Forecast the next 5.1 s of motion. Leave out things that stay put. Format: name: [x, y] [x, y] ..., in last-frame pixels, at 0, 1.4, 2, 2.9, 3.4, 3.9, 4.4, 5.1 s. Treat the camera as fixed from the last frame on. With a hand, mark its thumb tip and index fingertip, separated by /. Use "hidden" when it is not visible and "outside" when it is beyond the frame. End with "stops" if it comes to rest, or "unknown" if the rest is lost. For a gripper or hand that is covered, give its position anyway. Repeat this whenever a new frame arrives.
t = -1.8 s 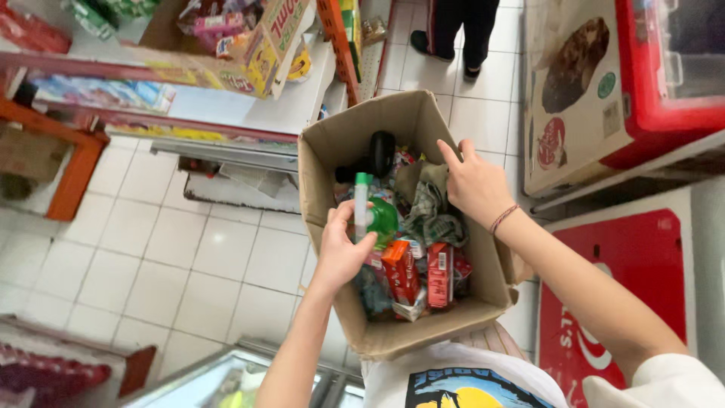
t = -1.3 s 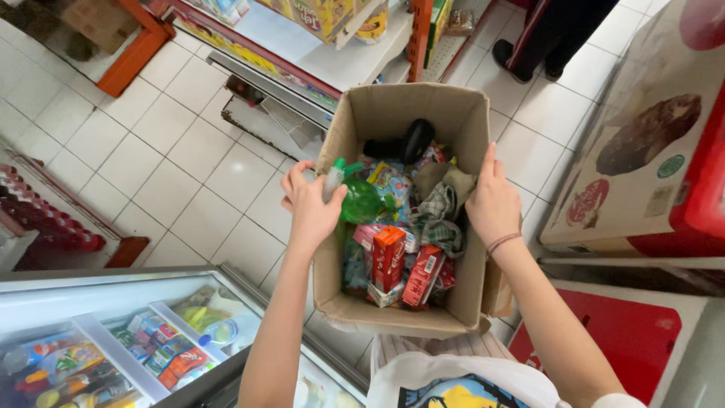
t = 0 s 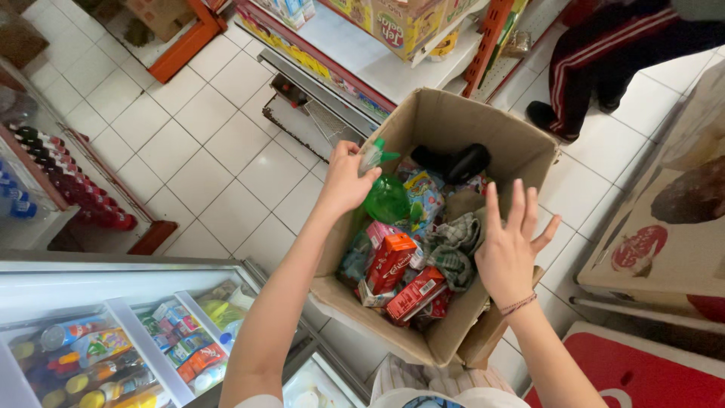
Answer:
green spray bottle: [384, 190] [317, 153] [150, 69] outside outside outside outside outside
left hand: [379, 172]/[367, 162] [297, 145]/[297, 131] [104, 18]/outside outside outside outside outside outside
right hand: [495, 242]/[494, 185] [306, 197]/[339, 130] [160, 132]/[196, 67] [179, 11]/outside outside outside outside outside

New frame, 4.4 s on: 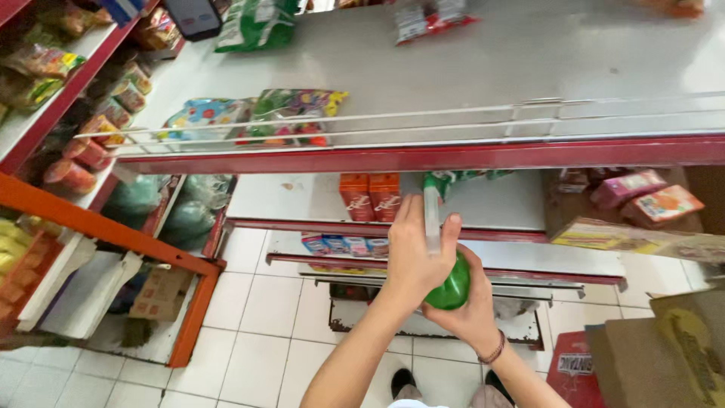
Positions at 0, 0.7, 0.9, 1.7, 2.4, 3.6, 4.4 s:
green spray bottle: [444, 267] [261, 254] [229, 255] [168, 145] [503, 137] [715, 168] [21, 163]
left hand: [455, 217]/[436, 206] [231, 203]/[230, 205] [189, 207]/[194, 208] outside/[74, 12] outside outside outside
right hand: [422, 301]/[455, 246] [269, 295]/[278, 231] [242, 295]/[246, 233] [197, 208]/[212, 96] [443, 195]/[542, 91] [584, 214]/outside [73, 223]/[61, 108]

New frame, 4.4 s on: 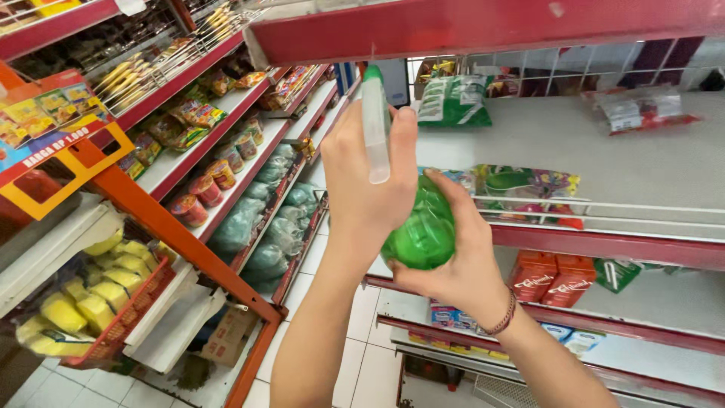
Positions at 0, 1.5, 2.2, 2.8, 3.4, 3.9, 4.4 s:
green spray bottle: [413, 213] [485, 393] outside outside outside outside outside
left hand: [408, 110]/[396, 123] [498, 353]/[488, 347] outside/[714, 397] outside outside outside outside
right hand: [396, 263]/[429, 174] outside/[498, 388] outside outside outside outside outside

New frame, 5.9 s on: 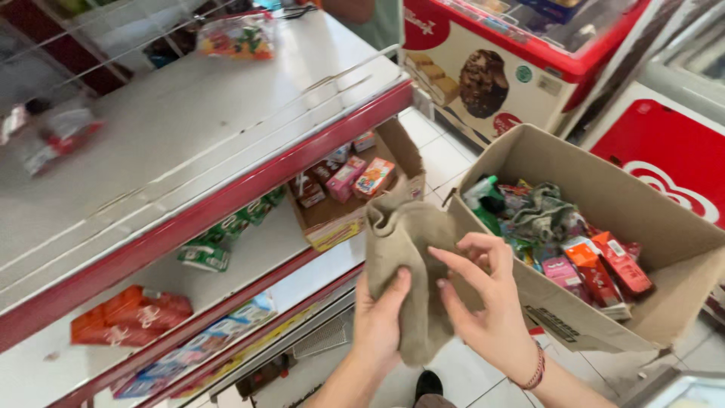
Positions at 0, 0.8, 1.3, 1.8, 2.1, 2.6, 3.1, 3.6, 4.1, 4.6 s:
olive-brown cloth: [413, 272] [303, 172] [296, 185] [320, 158] [384, 124] [295, 182] [336, 155] [314, 146] [313, 174] [361, 141]
left hand: [402, 270]/[397, 249] [307, 184]/[319, 151] [287, 201]/[298, 168] [333, 161]/[333, 127] [392, 139]/[412, 95] [307, 181]/[311, 152] [350, 157]/[359, 123] [330, 138]/[317, 100] [329, 173]/[337, 140] [381, 142]/[381, 96]
right hand: [445, 286]/[437, 251] [373, 214]/[365, 187] [357, 199]/[352, 172] [380, 183]/[378, 160] [400, 175]/[401, 151] [417, 156]/[418, 136] [406, 153]/[406, 131] [388, 160]/[387, 139] [399, 169]/[413, 144] [386, 186]/[403, 161]

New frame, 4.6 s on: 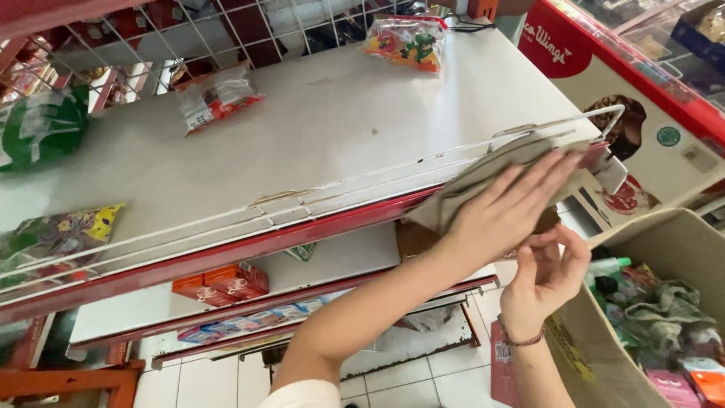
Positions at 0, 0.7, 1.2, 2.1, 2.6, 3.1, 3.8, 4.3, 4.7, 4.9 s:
olive-brown cloth: [493, 181] [294, 239] [91, 310] outside [35, 307] outside outside [36, 292] [174, 249] [264, 225]
left hand: [540, 201]/[565, 157] [310, 243]/[324, 221] [119, 306]/[120, 289] [47, 309]/outside [64, 307]/[49, 291] outside outside [77, 304]/[56, 270] [217, 260]/[208, 229] [306, 239]/[311, 199]
right hand: [525, 245]/[561, 228] [332, 277]/[339, 261] [132, 337]/[112, 332] [108, 345]/[90, 342] [33, 341]/[15, 321] outside outside [17, 372]/[28, 304] [191, 326]/[208, 262] [294, 298]/[318, 236]

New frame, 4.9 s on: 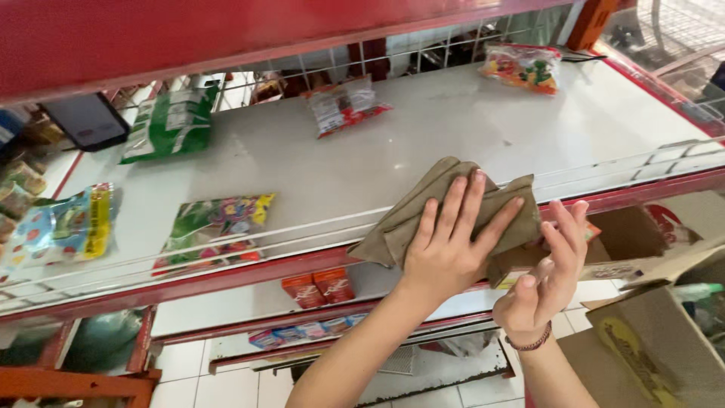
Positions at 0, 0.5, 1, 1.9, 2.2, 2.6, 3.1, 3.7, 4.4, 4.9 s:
olive-brown cloth: [451, 215] [641, 189] [521, 220] [97, 315] [51, 341] [188, 318] [58, 357] [70, 345] [409, 264] [629, 238]
left hand: [489, 231]/[516, 193] [687, 218]/[721, 177] [552, 235]/[587, 209] [119, 324]/[111, 296] [80, 352]/[55, 328] [210, 342]/[197, 302] [104, 361]/[73, 335] [111, 351]/[78, 321] [422, 284]/[421, 244] [648, 251]/[663, 212]
right hand: [531, 274]/[550, 221] [705, 263]/outside [603, 255]/[617, 216] [214, 340]/[195, 310] [212, 329]/[203, 282] [253, 340]/[238, 311] [264, 323]/[236, 312] [230, 331]/[207, 315] [479, 297]/[472, 288] [691, 298]/[688, 285]

